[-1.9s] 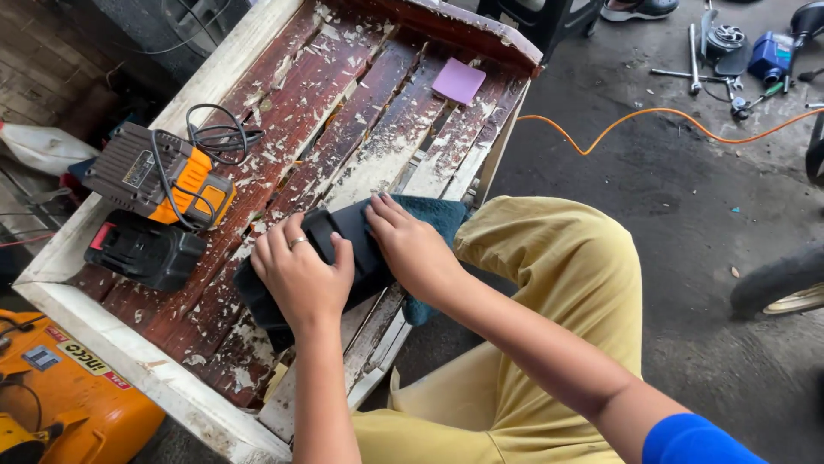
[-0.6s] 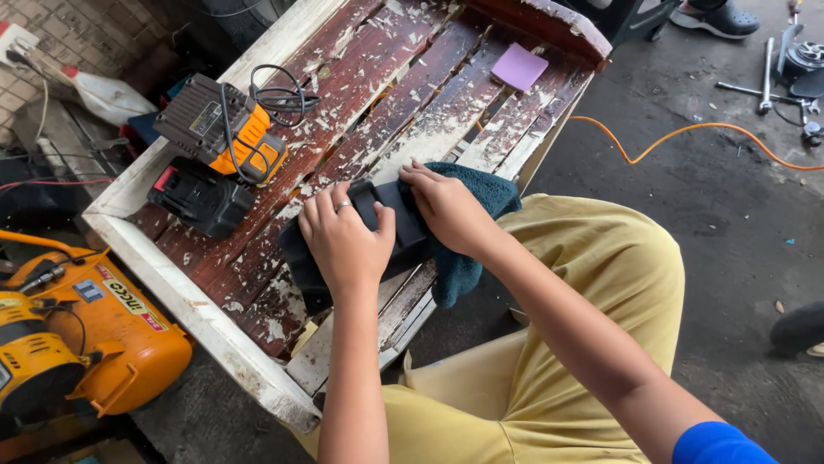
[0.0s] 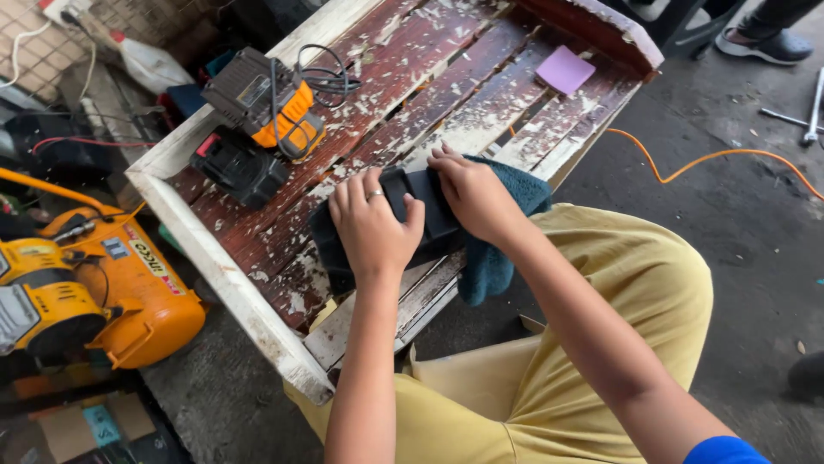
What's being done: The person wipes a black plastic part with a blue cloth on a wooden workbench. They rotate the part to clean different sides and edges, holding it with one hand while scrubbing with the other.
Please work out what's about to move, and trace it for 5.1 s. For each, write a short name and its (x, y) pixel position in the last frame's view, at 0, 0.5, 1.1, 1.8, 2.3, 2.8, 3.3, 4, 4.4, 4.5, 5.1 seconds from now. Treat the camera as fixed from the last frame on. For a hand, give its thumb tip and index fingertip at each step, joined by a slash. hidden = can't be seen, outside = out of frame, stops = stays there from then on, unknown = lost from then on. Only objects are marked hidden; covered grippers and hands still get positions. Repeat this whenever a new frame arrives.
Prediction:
blue cloth: (507, 213) (506, 237) (499, 196) (490, 233) (511, 224) (488, 249) (495, 216) (487, 270) (479, 261) stops
right hand: (446, 178)/(430, 159) (521, 229)/(503, 212) (465, 214)/(449, 189) (467, 208)/(444, 186) (543, 175)/(526, 156) (514, 230)/(495, 221) (432, 246)/(437, 200) (456, 206)/(464, 205) (450, 204)/(456, 200) stops

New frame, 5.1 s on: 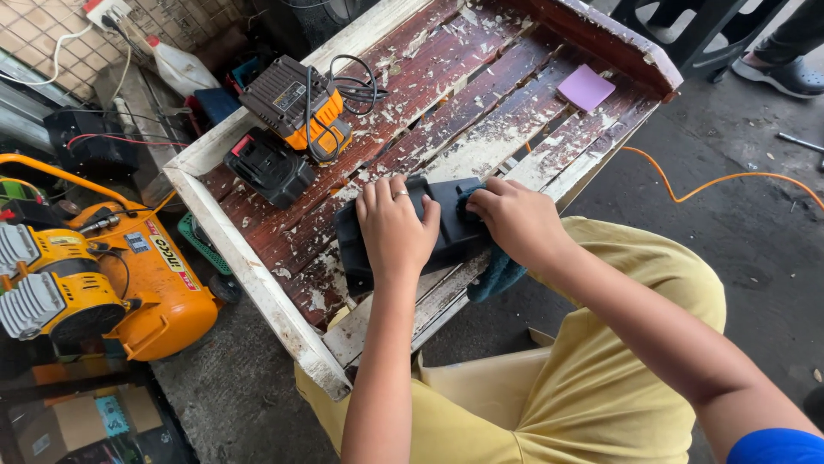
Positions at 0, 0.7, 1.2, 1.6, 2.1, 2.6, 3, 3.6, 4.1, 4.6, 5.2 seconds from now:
blue cloth: (497, 267) (495, 270) (491, 260) (489, 260) (491, 254) (487, 248) (499, 255) (534, 217) (500, 238) (519, 251) (496, 232)
right hand: (472, 205)/(480, 205) (465, 202)/(472, 207) (473, 216)/(482, 220) (471, 208)/(478, 212) (486, 244)/(490, 247) (466, 198)/(474, 202) (463, 202)/(480, 206) (503, 153)/(515, 156) (475, 214)/(484, 212) (517, 228)/(508, 211) (491, 222)/(491, 217)

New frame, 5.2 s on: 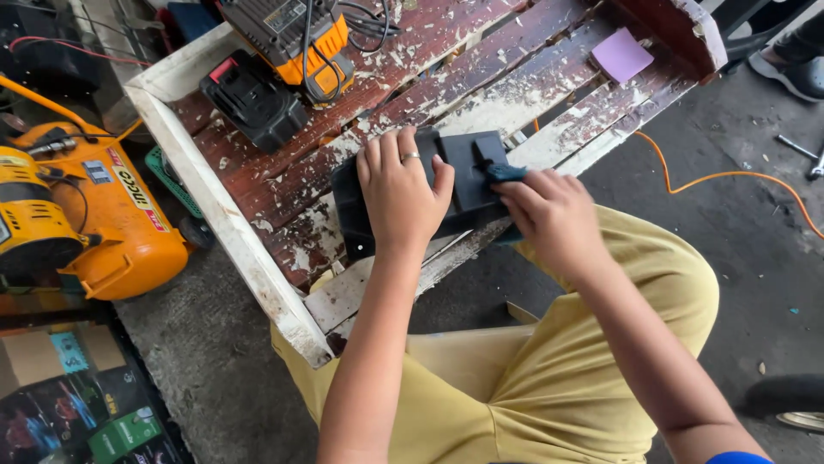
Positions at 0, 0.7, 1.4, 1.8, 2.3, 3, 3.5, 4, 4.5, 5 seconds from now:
blue cloth: (512, 200) (516, 228) (544, 214) (512, 223) (498, 254) (515, 223) (588, 193) (532, 221) (513, 223) (521, 218)
left hand: (434, 156)/(411, 125) (442, 159)/(415, 130) (442, 160)/(414, 127) (442, 160)/(415, 127) (439, 159)/(413, 122) (439, 156)/(417, 121) (438, 153)/(418, 122) (440, 150)/(421, 120) (439, 154)/(423, 122) (448, 169)/(426, 124)
right hand: (509, 188)/(509, 182) (512, 182)/(516, 181) (564, 176)/(553, 174) (509, 202)/(506, 194) (486, 212)/(480, 204) (546, 196)/(531, 192) (489, 139)/(482, 126) (554, 141)/(540, 126) (518, 181)/(512, 159) (506, 152)/(499, 128)

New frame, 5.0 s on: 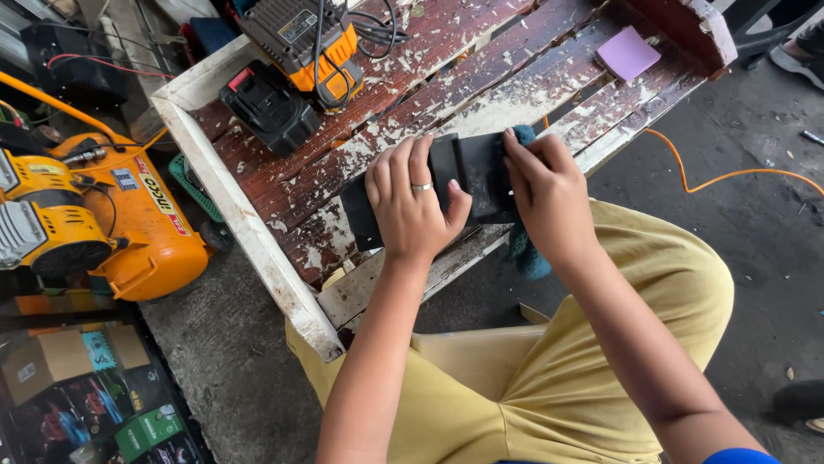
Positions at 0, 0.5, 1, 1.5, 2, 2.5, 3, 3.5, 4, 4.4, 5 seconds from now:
blue cloth: (525, 226) (518, 252) (546, 192) (545, 204) (545, 194) (545, 201) (547, 202) (544, 206) (543, 201) stops
left hand: (453, 178)/(431, 134) (451, 177)/(430, 135) (448, 172)/(429, 131) (449, 165)/(433, 130) stops
right hand: (511, 160)/(503, 137) (515, 193)/(507, 170) (546, 97)/(533, 95) (510, 159)/(506, 136) (594, 115)/(511, 125) (522, 148)/(524, 113) (534, 139)/(528, 123) (563, 123)/(548, 154) (549, 123)/(526, 120) (555, 120)/(514, 116) (552, 129)/(530, 114)

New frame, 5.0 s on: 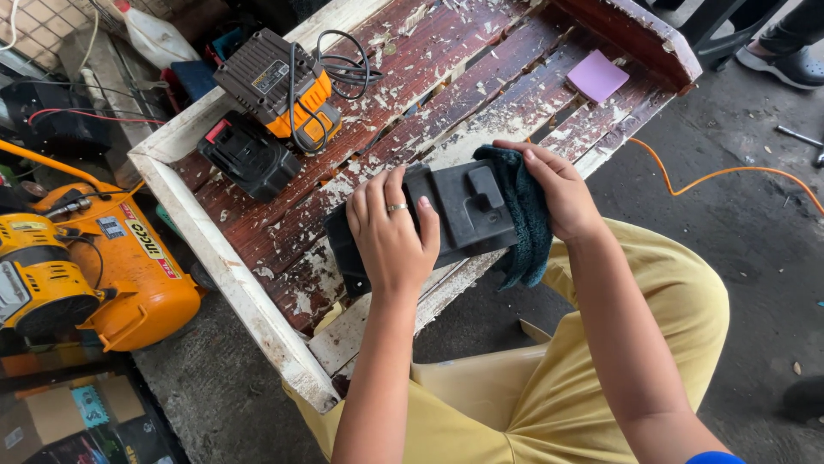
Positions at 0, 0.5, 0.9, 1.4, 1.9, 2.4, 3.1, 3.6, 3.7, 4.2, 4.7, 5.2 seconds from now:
right hand: (526, 156)/(504, 142) (493, 179)/(483, 163) (509, 176)/(494, 157) (488, 191)/(484, 171) (477, 177)/(487, 184) (469, 196)/(477, 183) (498, 158)/(501, 183) (520, 145)/(506, 144) (524, 147)/(504, 147) (499, 170)/(495, 182) (496, 180)/(490, 190) (488, 159)/(493, 186)

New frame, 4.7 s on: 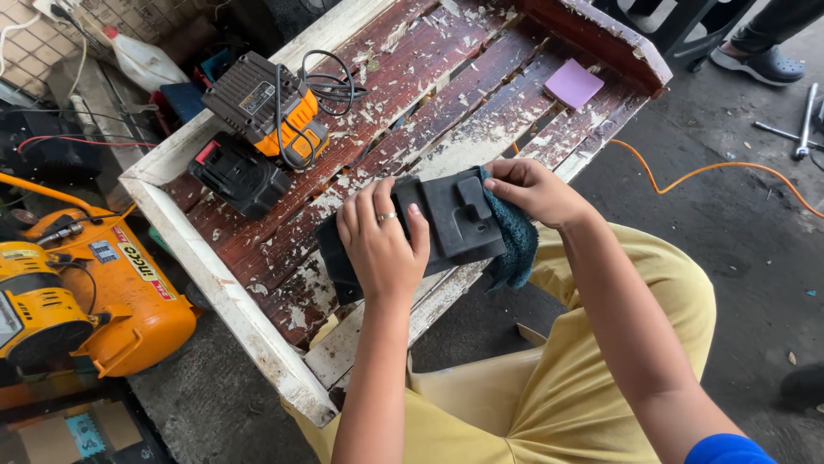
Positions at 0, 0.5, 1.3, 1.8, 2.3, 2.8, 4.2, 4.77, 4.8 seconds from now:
right hand: (483, 183)/(477, 193) (474, 163)/(480, 189) (486, 173)/(481, 185) (505, 146)/(495, 171) (492, 176)/(478, 170) (484, 165)/(477, 182) (487, 181)/(474, 182) (482, 167)/(473, 187) (482, 168)/(473, 187)

